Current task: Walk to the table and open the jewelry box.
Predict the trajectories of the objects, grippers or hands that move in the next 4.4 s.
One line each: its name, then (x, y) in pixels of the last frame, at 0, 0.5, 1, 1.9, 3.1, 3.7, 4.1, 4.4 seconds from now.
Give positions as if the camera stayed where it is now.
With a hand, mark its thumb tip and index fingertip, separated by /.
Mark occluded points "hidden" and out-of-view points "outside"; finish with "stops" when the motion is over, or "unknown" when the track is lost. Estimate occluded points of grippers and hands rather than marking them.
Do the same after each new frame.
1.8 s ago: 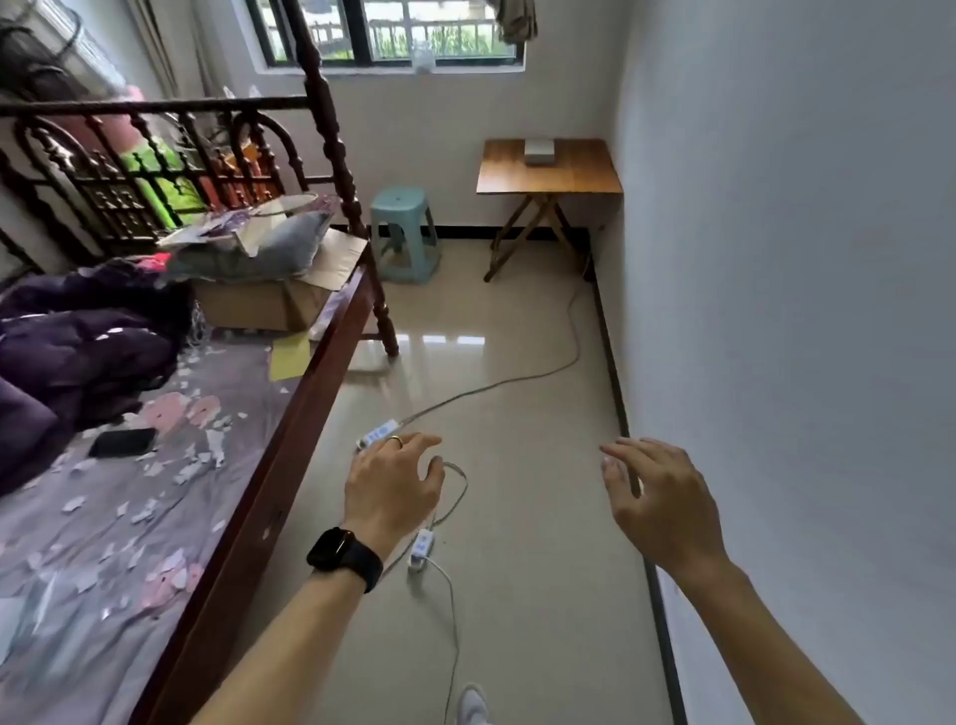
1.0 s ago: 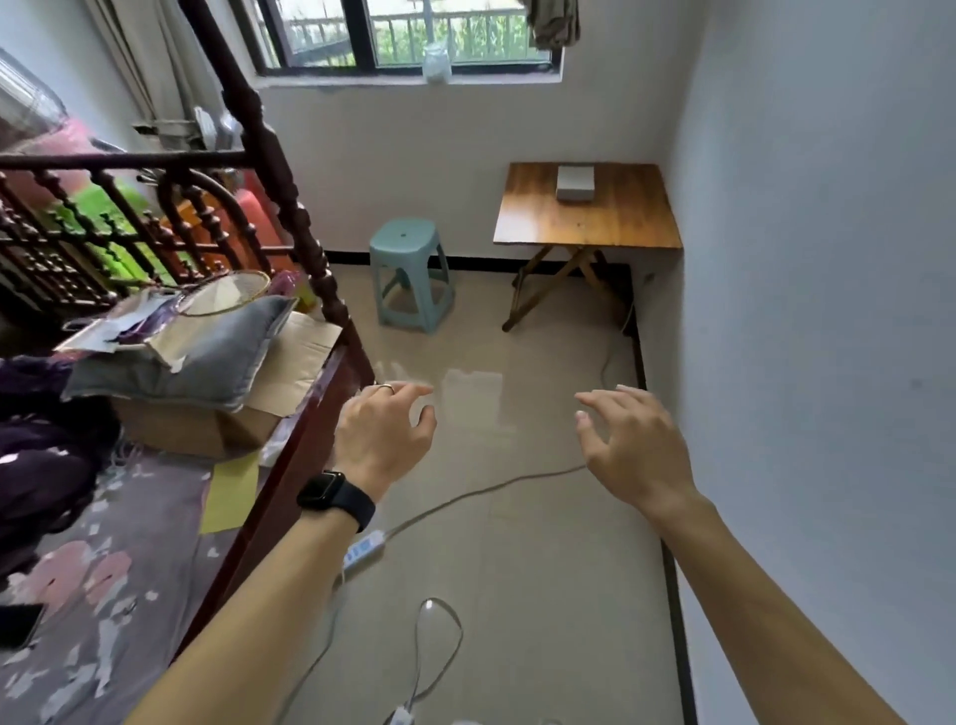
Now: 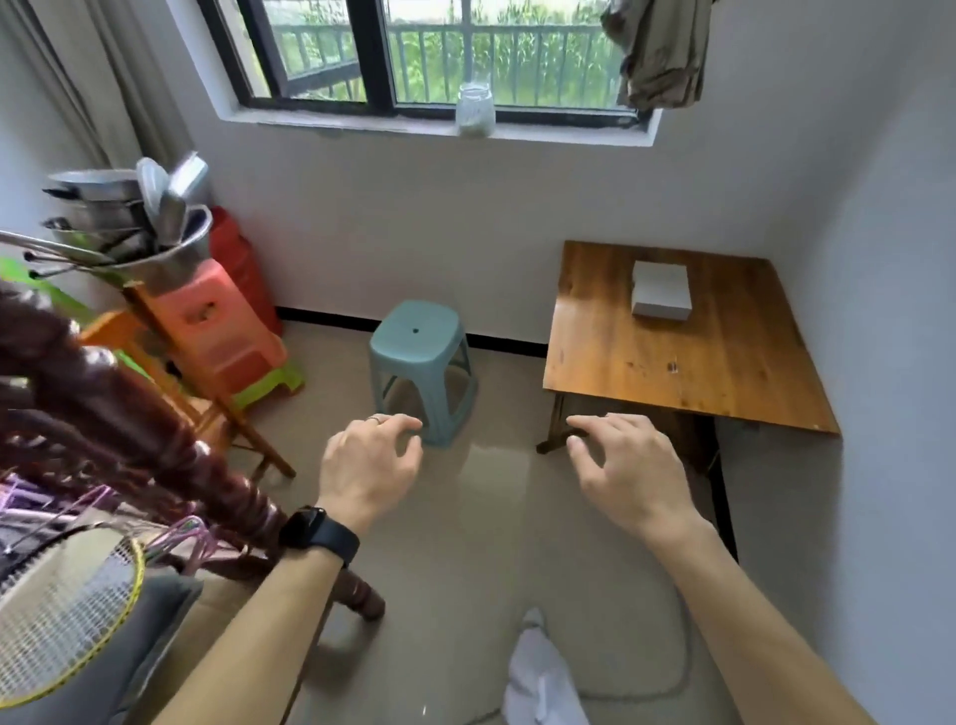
gray jewelry box: (660, 290) (660, 290) (660, 290) (660, 290) (660, 290) (656, 288) (625, 290) (609, 292)
left hand: (416, 438)/(418, 422) (423, 240)/(426, 232) (488, 188)/(495, 186) (629, 208)/(640, 212) (612, 280)/(621, 284) (617, 277)/(642, 264) (593, 277)/(611, 264) (578, 279)/(592, 265)
right hand: (575, 440)/(570, 419) (520, 243)/(516, 236) (552, 193)/(554, 192) (642, 220)/(652, 228) (612, 295)/(626, 298) (611, 293)/(637, 289) (587, 289)/(605, 295) (574, 289)/(588, 299)

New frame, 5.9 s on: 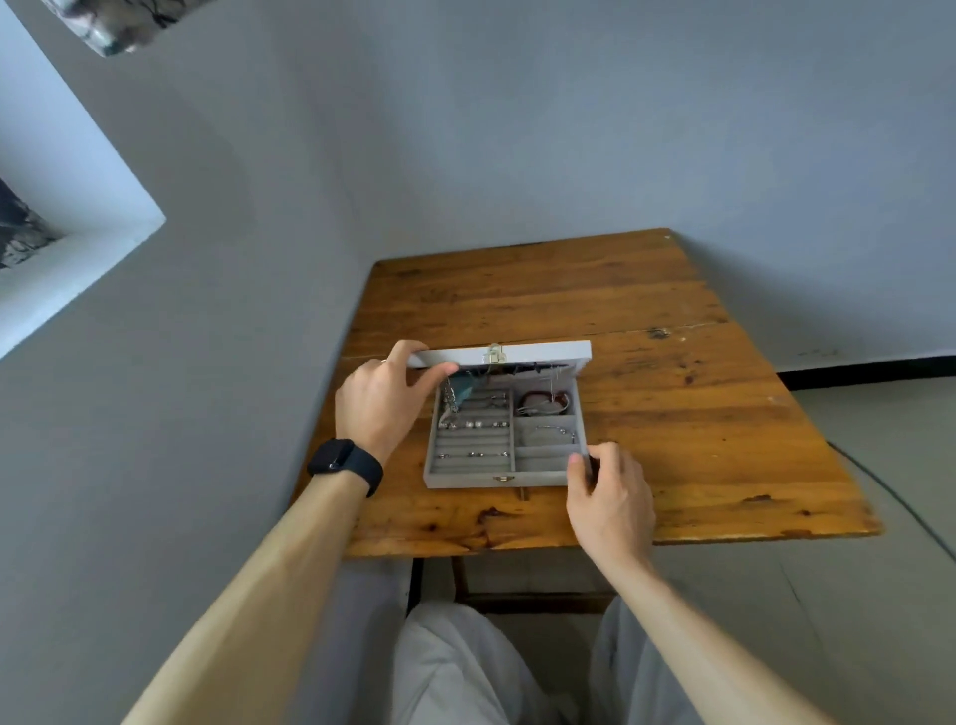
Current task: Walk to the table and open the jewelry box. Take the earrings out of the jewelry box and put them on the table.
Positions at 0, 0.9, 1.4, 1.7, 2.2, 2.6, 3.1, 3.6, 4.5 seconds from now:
gray jewelry box: (508, 416) (524, 380) (532, 373) stops
turquoise feather earring: (462, 387) (462, 387) (462, 387) (462, 387) (466, 334) (460, 302) (530, 433) (540, 501) (366, 495)
left hand: (451, 361)/(416, 345) (462, 293)/(447, 295) (490, 442)/(449, 410) (512, 458)/(448, 409) (514, 467)/(443, 410) (515, 466)/(446, 411) (472, 382)/(477, 382) (509, 420)/(513, 432) (362, 448)/(362, 450)
right hand: (578, 458)/(589, 459) (609, 444)/(617, 411) (593, 437)/(611, 406) (502, 353)/(517, 329) (476, 305)/(482, 321) (468, 265)/(466, 275) (536, 380)/(528, 391) (520, 452)/(512, 460) (364, 515)/(370, 511)

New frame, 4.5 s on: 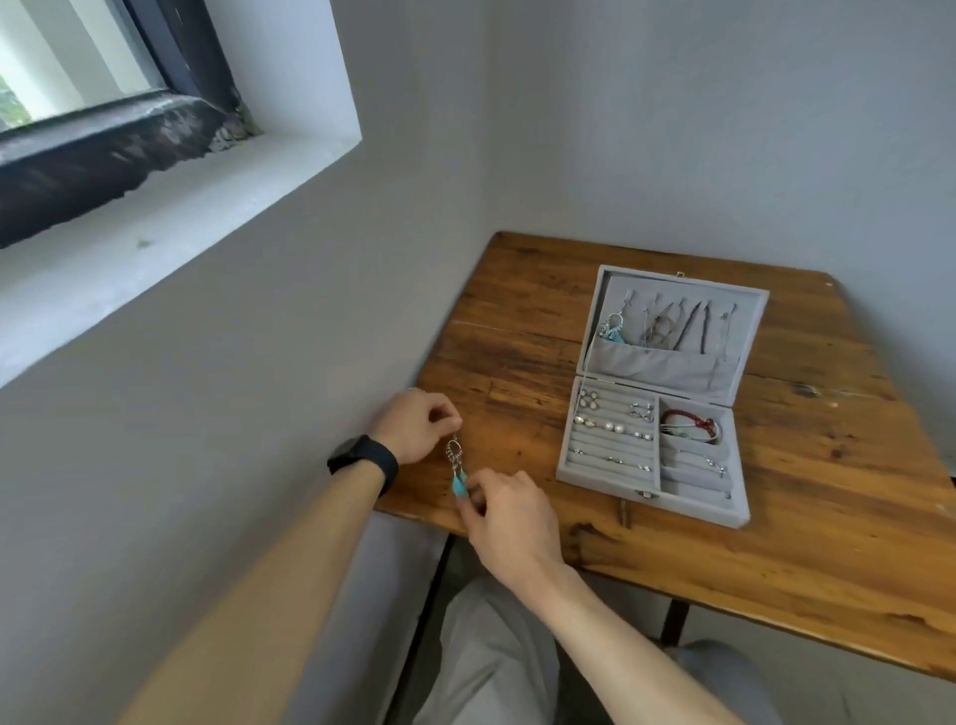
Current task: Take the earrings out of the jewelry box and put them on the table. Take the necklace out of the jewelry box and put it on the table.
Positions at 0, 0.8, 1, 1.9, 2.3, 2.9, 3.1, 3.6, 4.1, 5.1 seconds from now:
turquoise feather earring: (612, 327) (612, 327) (612, 327) (626, 294) (661, 335) (605, 555) (568, 547) (489, 496) (475, 478) (496, 485)
left hand: (462, 421)/(462, 423) (466, 413)/(468, 404) (500, 384)/(498, 359) (598, 286)/(599, 275) (648, 272)/(663, 280) (596, 451)/(599, 457) (568, 442)/(566, 447) (494, 427)/(493, 429) (490, 425)/(492, 424) (602, 387)/(608, 361)
right hand: (458, 491)/(462, 488) (503, 500)/(495, 470) (580, 407)/(577, 383) (642, 262)/(638, 272) (675, 312)/(670, 316) (610, 505)/(599, 492) (576, 533)/(562, 516) (502, 518)/(506, 519) (480, 502)/(488, 499) (705, 393)/(703, 372)

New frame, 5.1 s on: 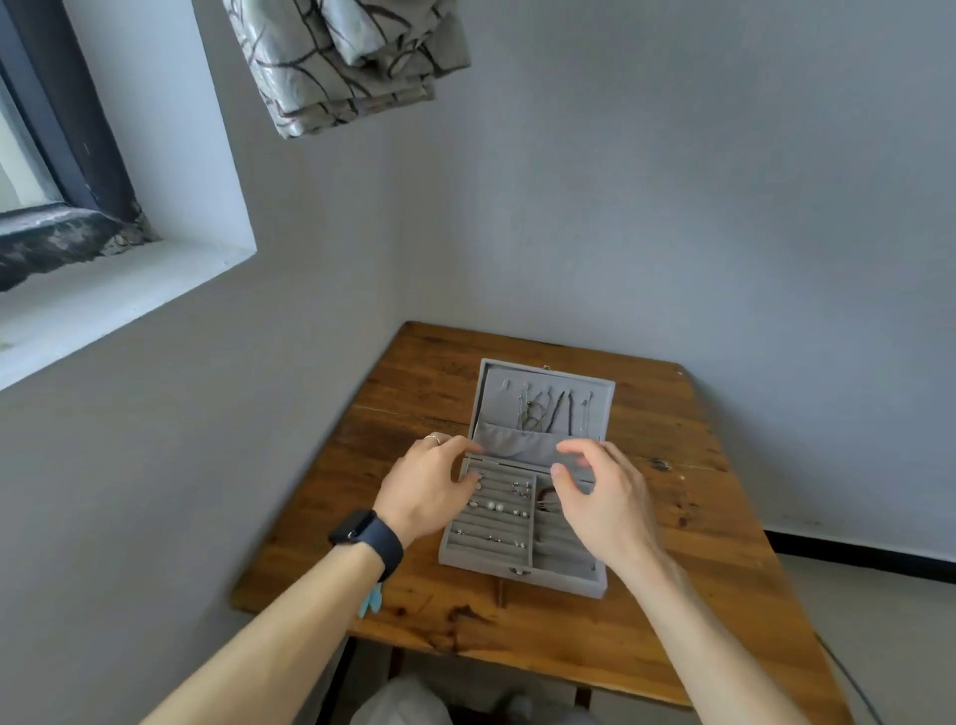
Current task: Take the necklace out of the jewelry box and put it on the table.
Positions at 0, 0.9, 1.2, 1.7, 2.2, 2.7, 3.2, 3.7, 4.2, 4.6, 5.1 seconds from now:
thin silver chain necklace: (523, 407) (526, 397) (531, 383) (571, 364) (617, 580) (610, 673) (560, 671) (541, 651) (561, 662) (598, 656) (731, 629)
left hand: (476, 466)/(483, 442) (490, 387)/(479, 346) (488, 390)/(478, 349) (575, 331)/(573, 320) (625, 522)/(625, 514) (616, 620)/(620, 611) (597, 577)/(593, 591) (542, 556)/(542, 568) (551, 547)/(555, 557) (594, 526)/(597, 535) (697, 522)/(686, 530)
right hand: (558, 469)/(557, 450) (529, 387)/(530, 396) (541, 358)/(537, 363) (576, 320)/(575, 330) (621, 506)/(614, 512) (622, 596)/(619, 604) (540, 663)/(533, 669) (570, 699)/(545, 711) (583, 714)/(569, 720) (612, 722)/(597, 711) (756, 722)/(757, 706)

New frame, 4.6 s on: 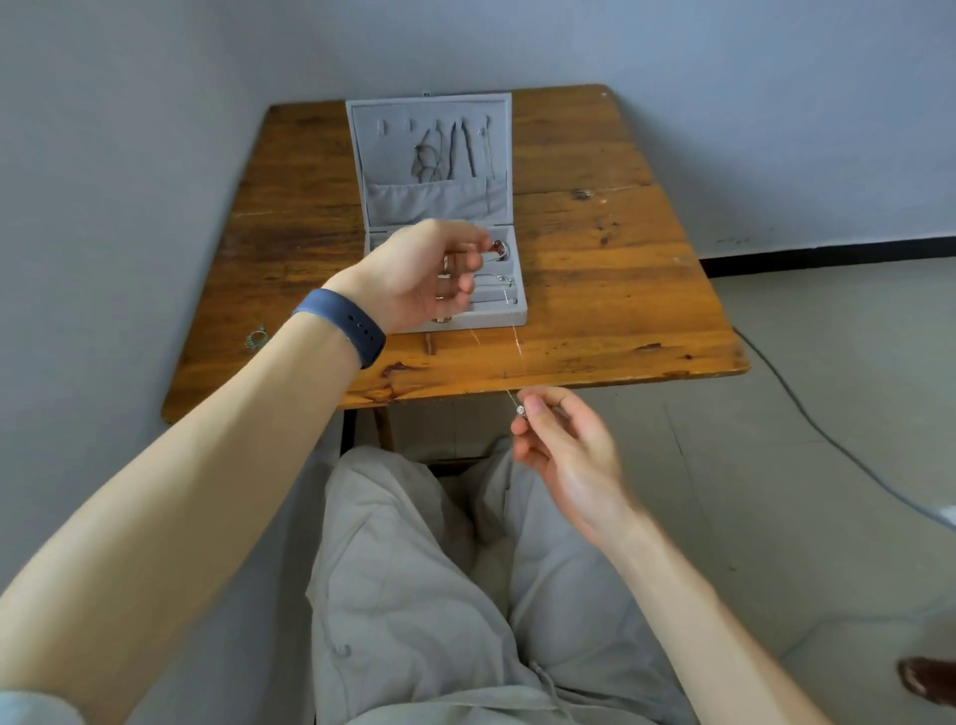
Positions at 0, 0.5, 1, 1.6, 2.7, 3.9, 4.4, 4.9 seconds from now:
thin silver chain necklace: (503, 351) (630, 311) (698, 309) (706, 310) stops
dark cord necklace with pale pendant: (427, 155) (427, 155) (427, 155) (427, 155) (427, 155) (427, 155) (429, 154) (396, 44)
left hand: (488, 240)/(493, 248) (608, 226)/(598, 238) (693, 230)/(687, 234) (694, 241)/(693, 241) (665, 245)/(667, 239) (382, 131)/(344, 73) (371, 129)/(349, 78) (379, 91)/(360, 19)
right hand: (526, 402)/(516, 400) (657, 375)/(659, 364) (717, 354)/(718, 360) (730, 350)/(741, 362) (773, 344)/(773, 340) (451, 144)/(455, 130) (441, 123)/(448, 131) outside

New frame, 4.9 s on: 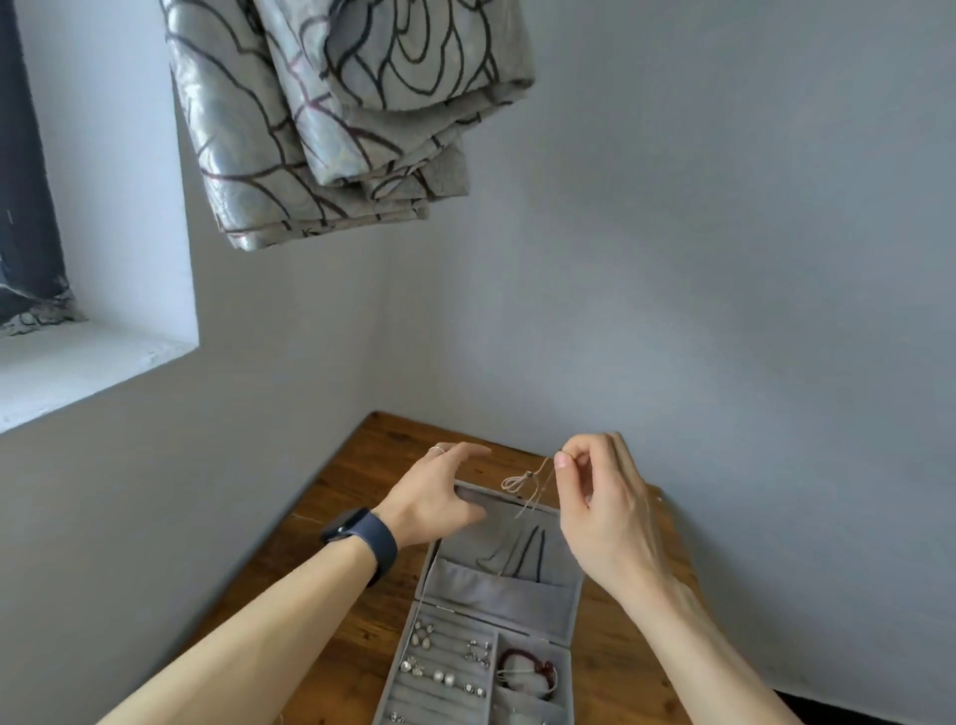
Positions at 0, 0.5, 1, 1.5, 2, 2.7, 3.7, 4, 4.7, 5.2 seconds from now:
dark cord necklace with pale pendant: (521, 501) (580, 594) (567, 654) outside outside outside outside outside stops
left hand: (486, 509)/(490, 445) (616, 445)/(605, 454) (580, 477)/(566, 487) (538, 619)/(526, 621) (679, 655)/(670, 655) (718, 643)/(706, 640) (715, 638)/(708, 632) (703, 666)/(702, 651) (547, 667)/(555, 620) (472, 538)/(458, 465)
right hand: (566, 459)/(569, 464) (619, 447)/(628, 453) outside outside outside outside outside outside (651, 697)/(638, 661) (552, 553)/(561, 541)

